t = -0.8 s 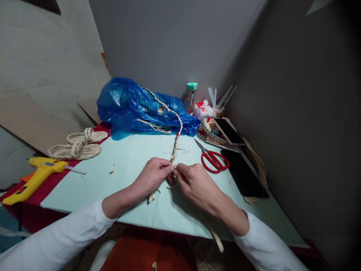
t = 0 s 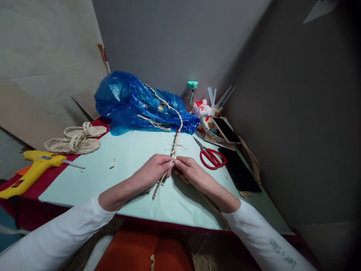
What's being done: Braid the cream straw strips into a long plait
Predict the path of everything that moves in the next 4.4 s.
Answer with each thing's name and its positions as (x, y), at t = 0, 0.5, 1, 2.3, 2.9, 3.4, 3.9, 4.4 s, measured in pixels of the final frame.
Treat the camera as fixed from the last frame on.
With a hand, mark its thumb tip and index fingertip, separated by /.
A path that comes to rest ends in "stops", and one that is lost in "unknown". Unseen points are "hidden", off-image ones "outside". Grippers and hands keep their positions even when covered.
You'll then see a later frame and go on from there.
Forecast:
left hand: (175, 164)/(169, 175) (167, 169)/(162, 181) (182, 189)/(180, 192) (175, 165)/(174, 170) (179, 170)/(176, 167) (170, 169)/(169, 181) (176, 163)/(174, 171) (183, 161)/(180, 166)
right hand: (172, 160)/(174, 171) (175, 162)/(179, 178) (176, 160)/(169, 162) (171, 171)/(172, 179) (171, 162)/(175, 178) (175, 162)/(175, 176) (176, 162)/(176, 171) (175, 165)/(174, 170)

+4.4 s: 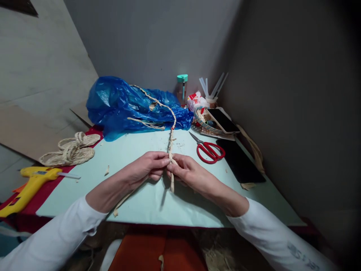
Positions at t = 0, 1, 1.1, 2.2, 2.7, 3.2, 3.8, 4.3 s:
braided cream straw plait: (171, 139) (164, 140) (165, 140) (163, 138) (161, 139) (171, 134) (174, 136) (172, 132)
left hand: (174, 160)/(172, 165) (166, 165)/(168, 170) (167, 165)/(169, 169) (165, 170)/(166, 179) (163, 171)/(164, 177) (173, 153)/(171, 161) (175, 165)/(170, 175) (176, 159)/(172, 170)
right hand: (166, 164)/(166, 170) (164, 178)/(168, 189) (170, 170)/(171, 176) unknown

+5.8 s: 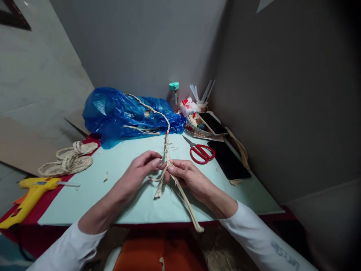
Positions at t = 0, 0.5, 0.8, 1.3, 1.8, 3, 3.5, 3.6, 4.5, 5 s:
cream straw strip: (241, 149) (241, 149) (241, 149) (241, 149) hidden (178, 197) (179, 198) (180, 199) (179, 201) (184, 194)
cream straw strip: (237, 143) (237, 143) (237, 143) (237, 143) hidden (183, 197) (183, 198) (174, 186) (183, 203) (179, 157)
left hand: (163, 161)/(163, 165) (170, 171)/(164, 179) (170, 173)/(167, 183) (169, 169)/(161, 176) (171, 171)/(166, 178) (165, 173)/(165, 174) (167, 168)/(164, 174) (166, 169)/(166, 175) (167, 174)/(171, 174) (167, 172)/(166, 176)
right hand: (167, 168)/(167, 179) (169, 175)/(171, 185) (171, 179)/(171, 183) (170, 180)/(173, 184) (234, 137)/(229, 135) (164, 171)/(169, 176) (166, 173)/(170, 178) (167, 171)/(170, 175) (165, 176)/(169, 179) (181, 160)/(184, 165)

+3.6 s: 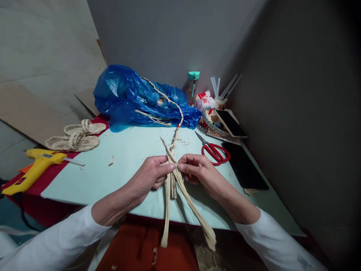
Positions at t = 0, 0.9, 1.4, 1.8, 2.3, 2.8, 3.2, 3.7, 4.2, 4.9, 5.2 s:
cream straw strip: (188, 199) (186, 201) (193, 195) (186, 201) (195, 204) (209, 204) (231, 229) (178, 170) (178, 168) (168, 187) (162, 198)
cream straw strip: (183, 184) (191, 202) (195, 153) (218, 149) (245, 143) stops
left hand: (178, 164)/(176, 170) (178, 170)/(182, 170) (178, 168)/(177, 172) (177, 168)/(171, 171) (175, 170)/(168, 173) (175, 163)/(181, 168) (178, 165)/(181, 168) (176, 167)/(172, 173) (178, 163)/(176, 171) (182, 165)/(181, 177) (180, 169)/(182, 173)
right hand: (178, 167)/(181, 172) (175, 172)/(180, 175) (202, 158)/(204, 164) unknown

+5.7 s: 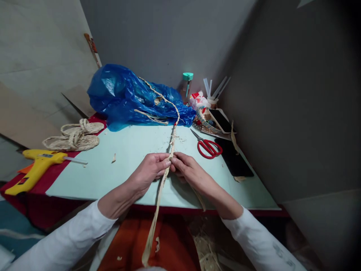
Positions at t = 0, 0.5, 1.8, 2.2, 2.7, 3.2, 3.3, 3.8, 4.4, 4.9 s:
left hand: (176, 162)/(178, 165) (174, 166)/(173, 159) (180, 171)/(177, 176) (181, 163)/(179, 169) (179, 168)/(176, 176) (178, 168)/(181, 171) (178, 169)/(180, 172) (175, 171)/(174, 163) (171, 170)/(167, 184) (177, 178)/(175, 183)
right hand: (172, 158)/(172, 167) (173, 165)/(174, 172) (177, 162)/(176, 170) (177, 166)/(172, 174) (183, 172)/(182, 171) (176, 183)/(169, 182) (175, 185)/(169, 183) (170, 162)/(171, 171) (175, 167)/(176, 179) (177, 168)/(172, 170)

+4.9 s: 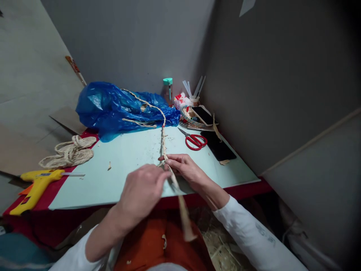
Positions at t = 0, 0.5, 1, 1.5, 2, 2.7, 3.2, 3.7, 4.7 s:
cream straw strip: (216, 129) (216, 129) (216, 129) (216, 129) (216, 129) (210, 110) (178, 152) (175, 169) (172, 162)
left hand: (166, 170)/(165, 175) (170, 161)/(169, 162) (167, 166)/(162, 167) (168, 162)/(163, 165) (170, 159)/(166, 165) (168, 160)/(166, 167) (168, 160)/(165, 163) (168, 161)/(167, 163) (170, 159)/(169, 162)
right hand: (165, 161)/(161, 165) (165, 162)/(160, 166) (170, 170)/(164, 163) (173, 169)/(168, 169) (178, 153)/(182, 164) (213, 119)/(210, 121) (182, 154)/(182, 165) (179, 173)/(179, 181) (181, 168)/(174, 166)

